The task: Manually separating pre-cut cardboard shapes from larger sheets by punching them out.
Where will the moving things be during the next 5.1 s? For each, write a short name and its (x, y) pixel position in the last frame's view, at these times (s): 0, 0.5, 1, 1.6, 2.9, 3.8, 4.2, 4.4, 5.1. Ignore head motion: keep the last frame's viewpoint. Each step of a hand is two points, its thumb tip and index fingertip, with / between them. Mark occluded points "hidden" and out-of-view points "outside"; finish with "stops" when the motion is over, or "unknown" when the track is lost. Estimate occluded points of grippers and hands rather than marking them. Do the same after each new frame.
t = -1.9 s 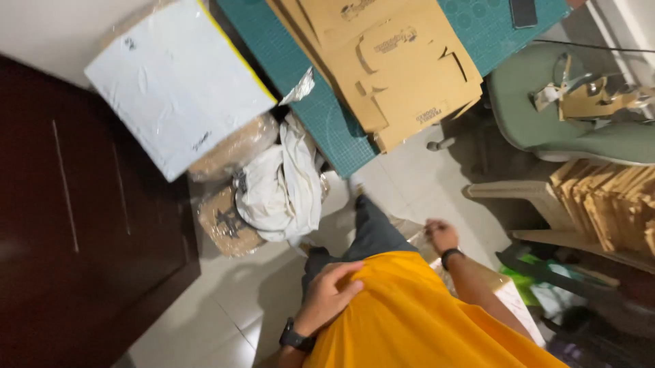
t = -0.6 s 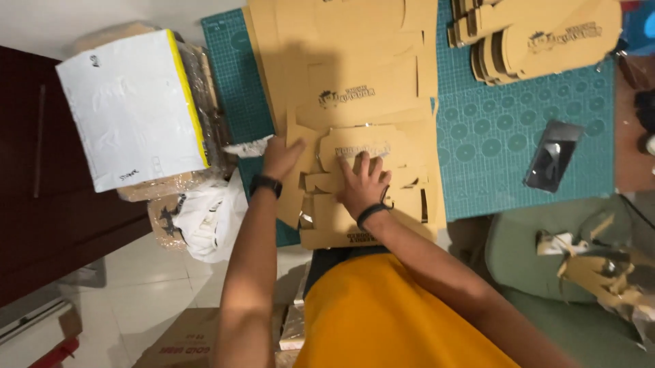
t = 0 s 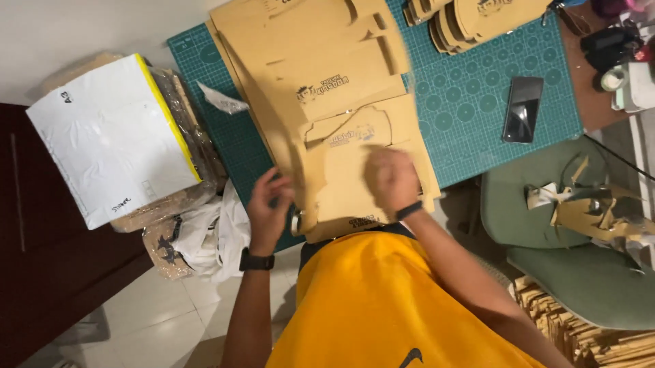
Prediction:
cardboard offcut frame: (338, 112) (335, 108) (346, 114) (336, 122) (299, 178) (387, 337) (364, 234) (405, 229) (636, 203)
left hand: (291, 191)/(274, 170) (368, 206)/(367, 174) (378, 209)/(387, 168) (310, 216)/(295, 212) (351, 249)/(346, 240) (352, 322)/(384, 276) (337, 246)/(329, 219) (387, 230)/(383, 221) (404, 216)/(395, 203)
right hand: (376, 163)/(368, 153) (411, 154)/(427, 147) (433, 150)/(434, 150) (396, 175)/(398, 169) (339, 200)/(338, 195) (413, 346)/(393, 334) (400, 269)/(401, 234) (415, 275)/(438, 218) (621, 214)/(639, 218)

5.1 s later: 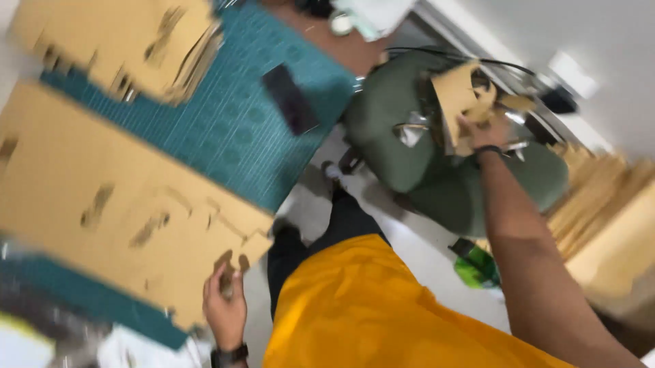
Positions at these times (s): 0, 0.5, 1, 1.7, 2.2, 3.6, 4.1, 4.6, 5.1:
cardboard offcut frame: (469, 102) (439, 110) stops
die-cut cardboard box blanks: (189, 250) (189, 250) (189, 250) (185, 274) (187, 271) (196, 262) (195, 278) (145, 317) (106, 27)
thin cardboard strip: hidden hidden hidden hidden (255, 281) (309, 315) (228, 341) hidden hidden
left hand: (236, 276)/(224, 268) (214, 323)/(196, 318) (221, 312)/(198, 304) (219, 321)/(197, 315) (240, 280)/(246, 282) (291, 338)/(301, 353) (244, 281)/(245, 281) (152, 359)/(137, 363) outside
right hand: (465, 119)/(486, 110) (347, 156)/(346, 141) (278, 242)/(243, 233) (285, 246)/(258, 235) (260, 243)/(256, 236) (195, 230)/(145, 220) (198, 233)/(159, 217) (203, 232)/(205, 230) (225, 29)/(185, 22)

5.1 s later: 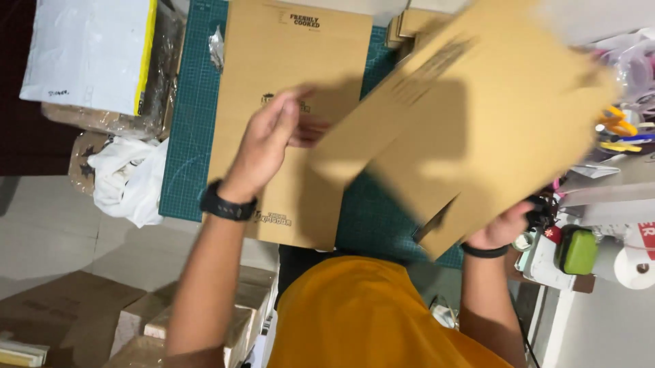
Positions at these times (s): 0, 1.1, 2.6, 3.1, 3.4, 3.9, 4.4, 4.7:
die-cut cardboard box blanks: (486, 123) (452, 108) stops
batch of printed cardboard sheets: (292, 123) (292, 123) (284, 123) (278, 121) (276, 119) (274, 125) (274, 128) (283, 79)
left hand: (292, 108)/(316, 97) (308, 318)/(338, 309) (211, 219)/(210, 211) (203, 214)/(213, 202) (207, 210)/(209, 188) (182, 186)/(196, 168) (201, 152)/(191, 112) (225, 70)/(219, 70)
right hand: (514, 197)/(500, 160) (429, 218)/(469, 232) (313, 236)/(337, 223) (313, 236)/(340, 226) (315, 233)/(336, 225) (323, 220)/(352, 198) (326, 135)/(345, 137) (331, 54)/(352, 73)

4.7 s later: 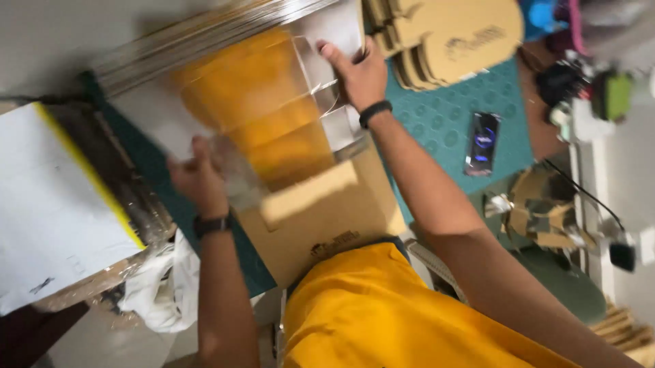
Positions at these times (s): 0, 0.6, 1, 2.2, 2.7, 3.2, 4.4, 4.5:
batch of printed cardboard sheets: (261, 102) (241, 94) (288, 223) (273, 203) (254, 194) (272, 208) (282, 219) (271, 221)
left hand: (204, 139)/(192, 140) (182, 145)/(203, 151) (247, 256)/(250, 235) (272, 212)/(259, 219) (280, 215)/(263, 217) (286, 249)/(263, 244) (306, 246)/(281, 260) (301, 250)/(280, 254)
right hand: (318, 51)/(344, 55) (360, 41)/(354, 47) (417, 209)/(408, 192) (269, 214)/(282, 222) (263, 199)/(282, 212) (277, 205)/(290, 219) (317, 244)/(326, 245) (312, 252)/(324, 254)

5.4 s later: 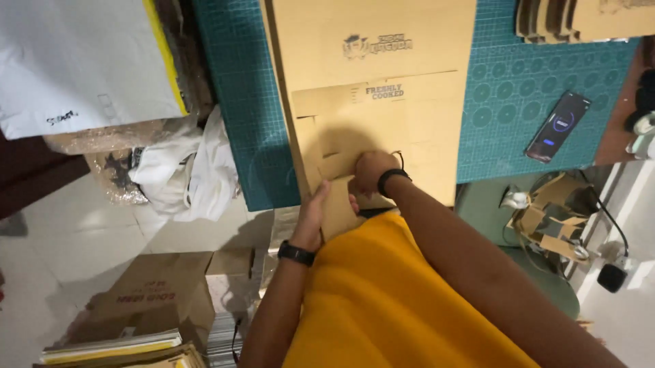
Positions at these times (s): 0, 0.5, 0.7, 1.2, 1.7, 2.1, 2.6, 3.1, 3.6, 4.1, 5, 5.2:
batch of printed cardboard sheets: (377, 82) (381, 72) (381, 70) (381, 70) (379, 76) (388, 97) (384, 70) (380, 71) (376, 72) (378, 73) (373, 84) (368, 74)
left hand: (335, 178)/(343, 178) (328, 156)/(316, 162) (335, 155)/(322, 162) (320, 154)/(308, 168) (321, 166)/(310, 171) (371, 157)/(349, 154) (342, 177)/(304, 161) (357, 201)/(306, 160) (405, 187)/(423, 125) (400, 186)/(417, 123) (418, 143)/(431, 120) (394, 183)/(417, 125)
right hand: (356, 178)/(361, 175) (328, 145)/(335, 148) (326, 143)/(334, 148) (322, 167)/(340, 160) (338, 170)/(343, 168) (330, 155)/(331, 141) (419, 155)/(426, 159) (450, 173)/(451, 175) (447, 175)/(437, 178) (453, 172)/(421, 166) (461, 181)/(431, 182) (452, 177)/(420, 175)

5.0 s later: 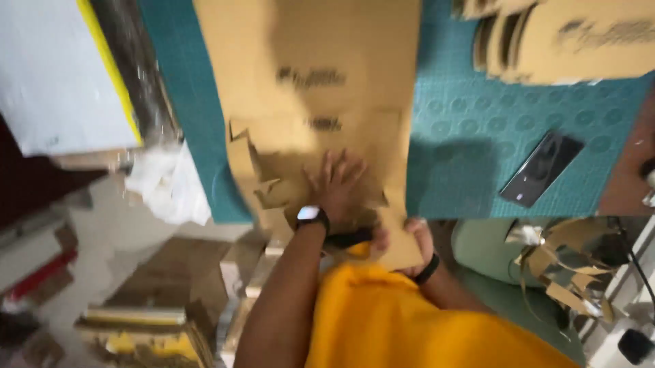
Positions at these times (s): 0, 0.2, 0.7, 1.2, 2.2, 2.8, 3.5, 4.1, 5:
batch of printed cardboard sheets: (315, 110) (318, 98) (318, 96) (317, 94) (313, 100) (314, 101) (317, 99) (319, 100) (309, 101)
left hand: (365, 171)/(372, 151) (349, 206)/(369, 151) (368, 158)/(338, 110) (380, 148)/(319, 93) (377, 106)/(291, 93) (372, 105)/(291, 94) (380, 108)/(289, 93) (388, 110)/(307, 86) (374, 128)/(311, 88)
right hand: (403, 217)/(373, 213) (396, 211)/(372, 203) (402, 149)/(405, 154) (396, 156)/(401, 166) (391, 95)/(398, 105) (380, 116)/(394, 120) (399, 121)/(411, 110) (401, 132)/(413, 126) (377, 140)/(386, 143)

